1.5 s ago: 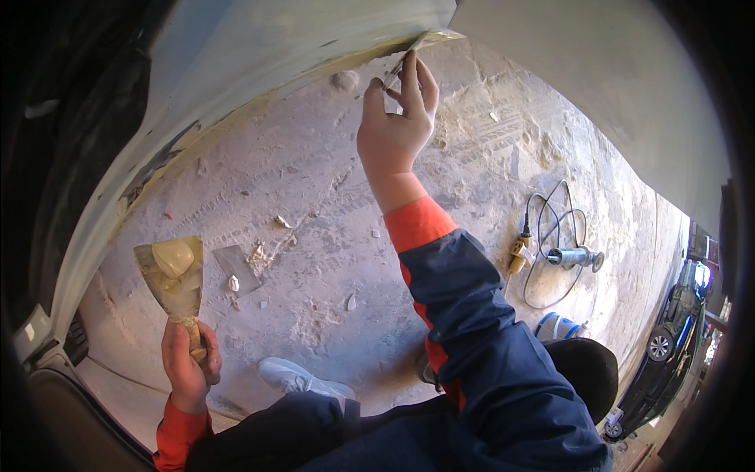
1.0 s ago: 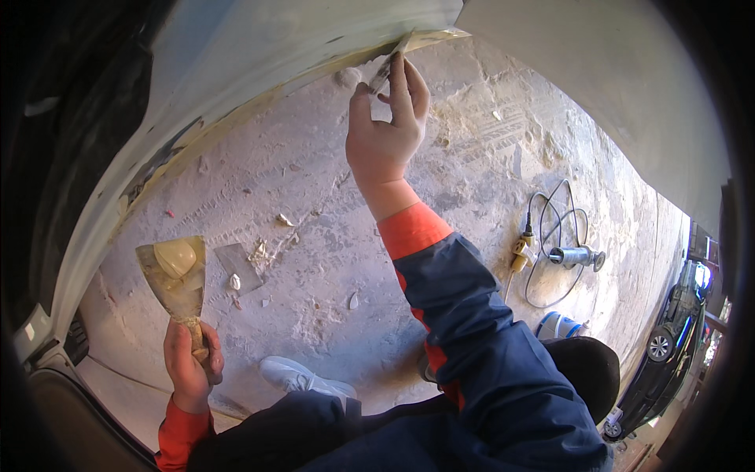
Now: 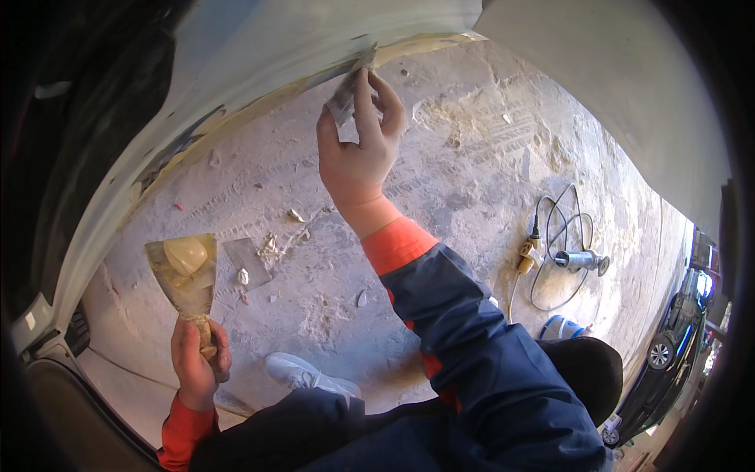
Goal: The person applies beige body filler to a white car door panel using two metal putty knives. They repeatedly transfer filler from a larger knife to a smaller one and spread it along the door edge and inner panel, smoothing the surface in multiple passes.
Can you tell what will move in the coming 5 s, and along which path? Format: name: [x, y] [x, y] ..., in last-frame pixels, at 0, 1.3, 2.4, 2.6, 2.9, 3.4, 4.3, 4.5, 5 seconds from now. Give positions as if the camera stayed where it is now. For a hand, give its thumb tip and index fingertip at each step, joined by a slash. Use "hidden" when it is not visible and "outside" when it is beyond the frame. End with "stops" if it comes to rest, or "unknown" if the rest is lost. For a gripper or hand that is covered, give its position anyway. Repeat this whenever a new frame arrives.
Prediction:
large putty knife with handle: [186, 281] [181, 287] [174, 282] [173, 276] [158, 277] [165, 282] [171, 285] [169, 287] [166, 290]
rectangular metal filler spreader: [350, 87] [259, 297] [246, 220] [205, 260] [211, 278] [325, 138] [300, 122] [282, 129] [259, 142]
left hand: [182, 318]/[209, 332] [177, 343]/[202, 334] [179, 326]/[194, 312] [179, 321]/[195, 306] [166, 318]/[183, 304] [168, 321]/[190, 310] [172, 322]/[196, 321] stops
right hand: [334, 117]/[361, 71] [295, 282]/[252, 272] [265, 236]/[236, 209] [238, 281]/[194, 272] [244, 274]/[209, 267] [328, 164]/[332, 134] [285, 153]/[306, 114] [266, 160]/[284, 120] [243, 175]/[257, 131]

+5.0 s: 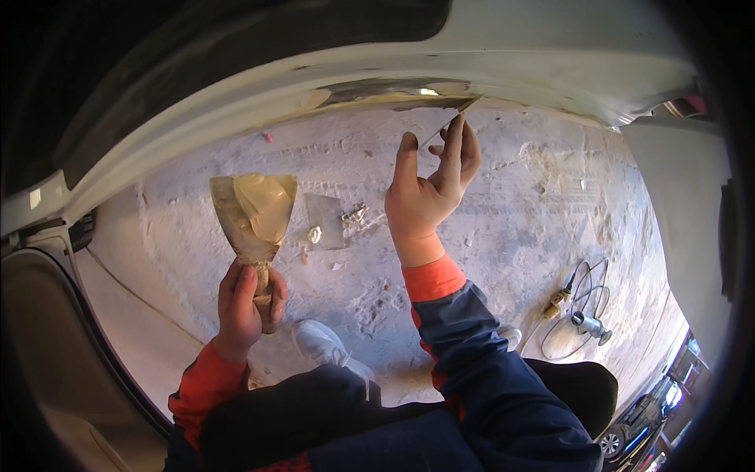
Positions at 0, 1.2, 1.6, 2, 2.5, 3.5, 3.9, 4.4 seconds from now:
large putty knife with handle: [254, 222] [236, 229] [232, 229] [224, 230] [213, 231] [292, 247] [290, 217] [345, 267]
rectangular metal filler spreader: [447, 124] [387, 128] [354, 139] [319, 144] [277, 156] [354, 237] [381, 254] [410, 289]
left hand: [244, 265]/[268, 266] [227, 268]/[251, 268] [225, 268]/[249, 270] [217, 267]/[240, 271] [207, 266]/[233, 274] [266, 289]/[278, 301] [316, 297]/[323, 240] [352, 278]/[351, 249]
right hand: [409, 143]/[453, 114] [351, 154]/[387, 119] [330, 163]/[356, 123] [300, 167]/[321, 128] [269, 180]/[268, 146] [393, 252]/[353, 240] [407, 241]/[380, 230] [438, 275]/[408, 253]

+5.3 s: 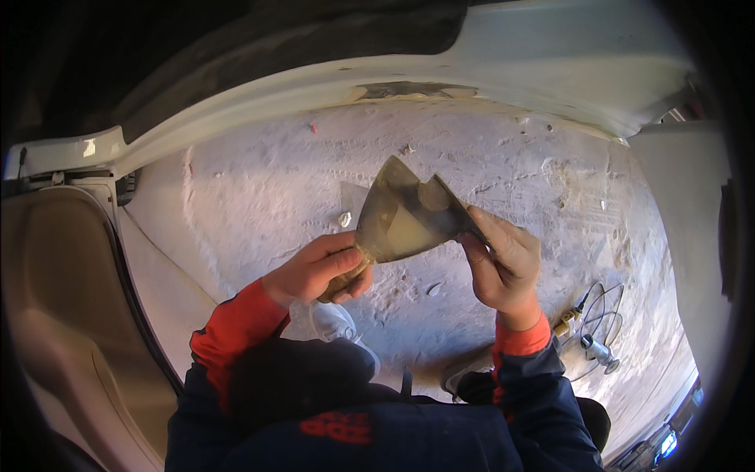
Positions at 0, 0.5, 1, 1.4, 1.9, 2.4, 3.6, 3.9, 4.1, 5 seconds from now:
large putty knife with handle: [399, 222] [365, 213] [362, 213] [357, 219] [357, 219] [341, 216] [340, 242] [342, 230] [292, 187] [323, 217]
rectangular metal filler spreader: [455, 212] [435, 235] [458, 185] [540, 159] [489, 147] [424, 143] [397, 247] [413, 192] [392, 220] [599, 143]
left hand: [358, 253]/[369, 270] [334, 249]/[358, 256] [330, 246]/[356, 250] [327, 248]/[346, 263] [327, 251]/[341, 265] [314, 248]/[329, 259] [290, 259]/[325, 275] [302, 254]/[326, 262] [266, 223]/[299, 226] [296, 244]/[317, 249]
right hand: [477, 236]/[472, 207] [451, 240]/[443, 218] [477, 189]/[473, 176] [552, 164]/[545, 156] [506, 141]/[492, 136] [441, 133]/[428, 128] [381, 218]/[362, 226] [422, 204]/[428, 167] [417, 229]/[421, 196] [608, 154]/[611, 132]

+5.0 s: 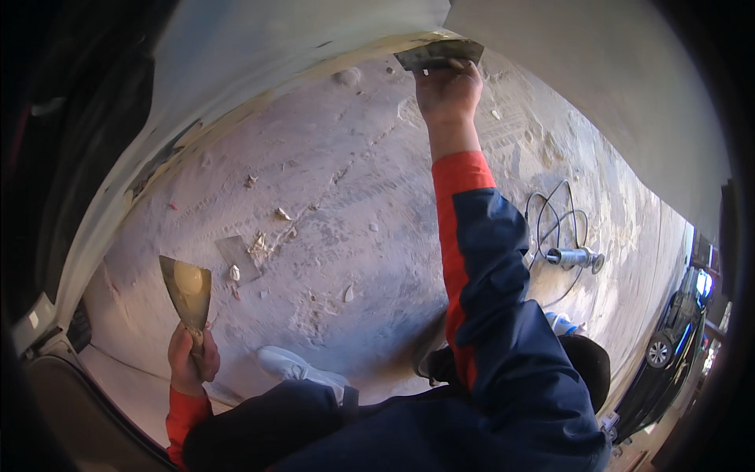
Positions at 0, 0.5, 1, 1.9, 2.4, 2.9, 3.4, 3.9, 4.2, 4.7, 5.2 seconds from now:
large putty knife with handle: [190, 296] [195, 297] [197, 298] [204, 278] [204, 289] [240, 306] [247, 310] [217, 289] [182, 295] [170, 295] [153, 299]
rectangular metal filler spreader: [439, 54] [401, 63] [360, 75] [218, 253] [228, 269] [243, 312] [245, 311] [215, 247] [250, 271] [286, 130] [220, 166]
left hand: [178, 332]/[203, 324] [182, 333]/[206, 325] [183, 334]/[209, 327] [197, 323]/[211, 332] [198, 329]/[209, 341] [236, 328]/[217, 309] [235, 324]/[230, 310] [201, 334]/[222, 339] [175, 339]/[198, 326] [164, 332]/[190, 336] [150, 334]/[174, 328]
right hand: [456, 59]/[449, 34] [414, 64]/[407, 39] [380, 71]/[372, 48] [238, 270]/[197, 245] [254, 272]/[215, 255] [231, 294]/[214, 289] [243, 285]/[226, 278] [243, 260]/[206, 236] [266, 257]/[235, 245] [287, 153]/[294, 118] [221, 188]/[211, 156]

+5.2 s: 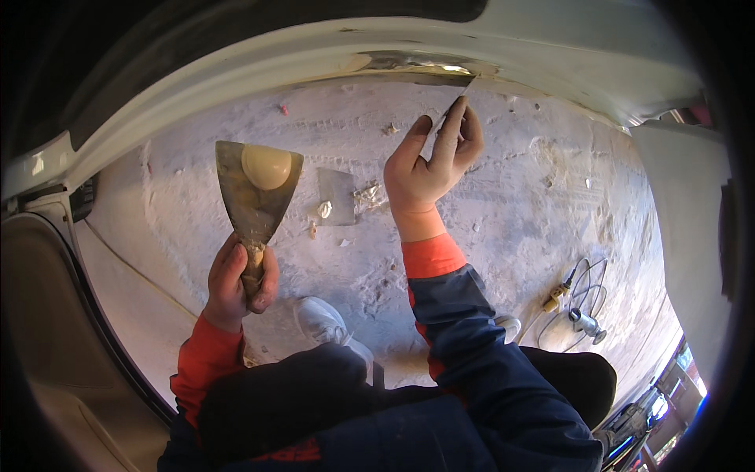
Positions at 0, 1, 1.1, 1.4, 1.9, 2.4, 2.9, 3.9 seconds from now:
large putty knife with handle: [256, 197] [218, 203] [212, 201] [201, 201] [183, 201] [312, 208] [388, 234] hidden
rectangular metal filler spreader: [453, 107] [344, 103] [331, 105] [295, 110] [273, 149] [386, 212] [448, 253] [511, 150]
left hand: [230, 240]/[266, 243] [196, 245]/[233, 233] [193, 243]/[228, 230] [184, 242]/[219, 229] [171, 247]/[205, 235] [276, 255]/[291, 271] [356, 258]/[384, 227] outside
right hand: [427, 125]/[460, 95] [319, 126]/[353, 88] [309, 125]/[342, 91] [277, 132]/[296, 95] [288, 167]/[284, 134] [422, 228]/[390, 192] [464, 234]/[432, 205] [520, 159]/[517, 147]

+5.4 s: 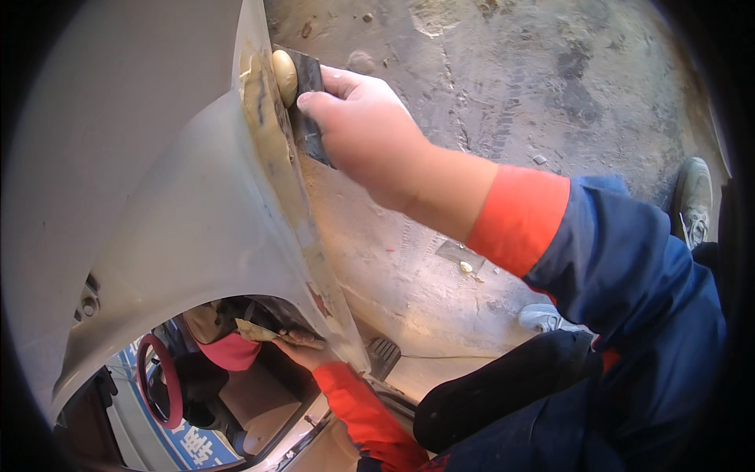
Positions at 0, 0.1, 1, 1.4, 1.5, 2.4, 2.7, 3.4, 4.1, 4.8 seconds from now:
large putty knife with handle: [260, 332] [260, 331] [259, 332] [259, 332] [260, 332] [258, 335] [259, 337] [258, 342] stops
rectangular metal filler spreader: [304, 106] [288, 90] [304, 143] [345, 187] [365, 164] [308, 141] [321, 193] [340, 251] [364, 314] [395, 327]
left hand: [271, 340]/[283, 333] [271, 341]/[284, 333] [272, 342]/[285, 332] [272, 342]/[284, 333] [272, 343]/[285, 333] [273, 345]/[283, 334] [273, 346]/[283, 334] [272, 350]/[281, 336] [274, 356]/[279, 342] [283, 350]/[290, 334]
right hand: [303, 100]/[288, 86] [294, 116]/[285, 85] [313, 170]/[299, 134] [361, 194]/[344, 160] [371, 166]/[356, 144] [327, 159]/[305, 127] [343, 208]/[317, 185] [355, 264]/[336, 248] [372, 323]/[361, 312] [417, 326]/[391, 328]

